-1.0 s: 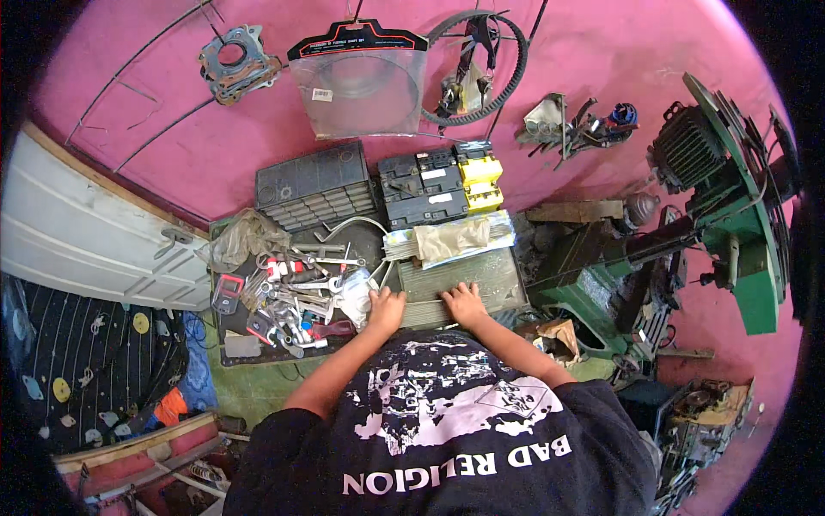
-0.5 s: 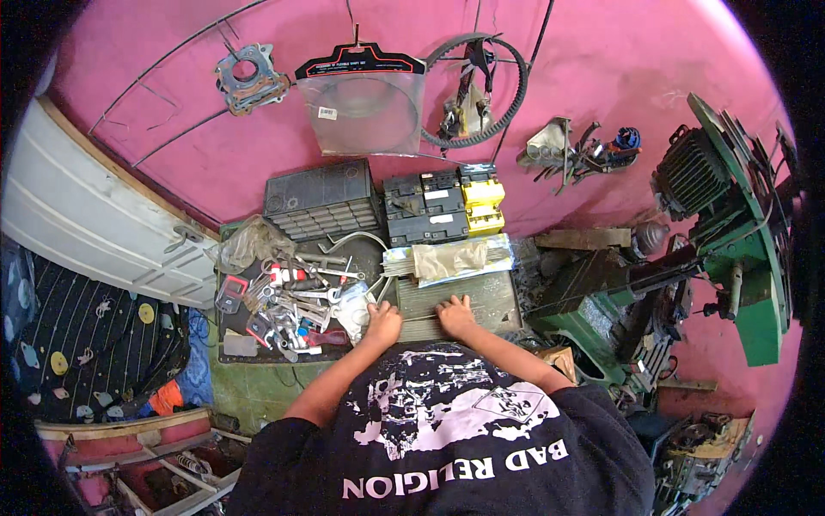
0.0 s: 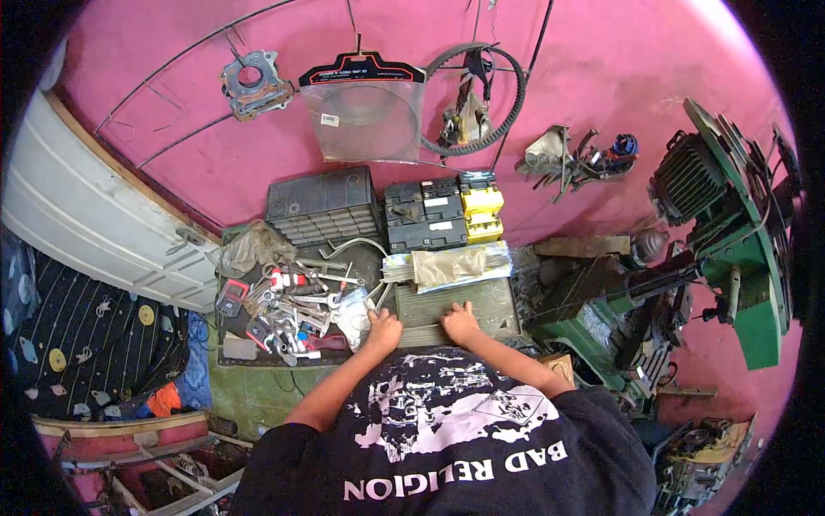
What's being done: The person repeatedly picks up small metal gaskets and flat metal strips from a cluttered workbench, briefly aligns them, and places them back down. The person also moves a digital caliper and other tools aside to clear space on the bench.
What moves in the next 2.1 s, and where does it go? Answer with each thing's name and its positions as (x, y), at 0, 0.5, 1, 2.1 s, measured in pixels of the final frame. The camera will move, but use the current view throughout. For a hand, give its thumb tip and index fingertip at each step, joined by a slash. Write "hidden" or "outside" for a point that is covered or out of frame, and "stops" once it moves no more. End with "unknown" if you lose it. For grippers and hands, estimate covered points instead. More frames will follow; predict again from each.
bunch of thin grey metal strips: (432, 325) (431, 325) (433, 326) (465, 298)
left hand: (395, 329)/(394, 330) (396, 329)/(397, 329) (402, 330)/(400, 330) (435, 317)/(436, 312)
right hand: (447, 323)/(447, 323) (445, 322)/(443, 321) (446, 325)/(445, 323) (496, 292)/(491, 286)

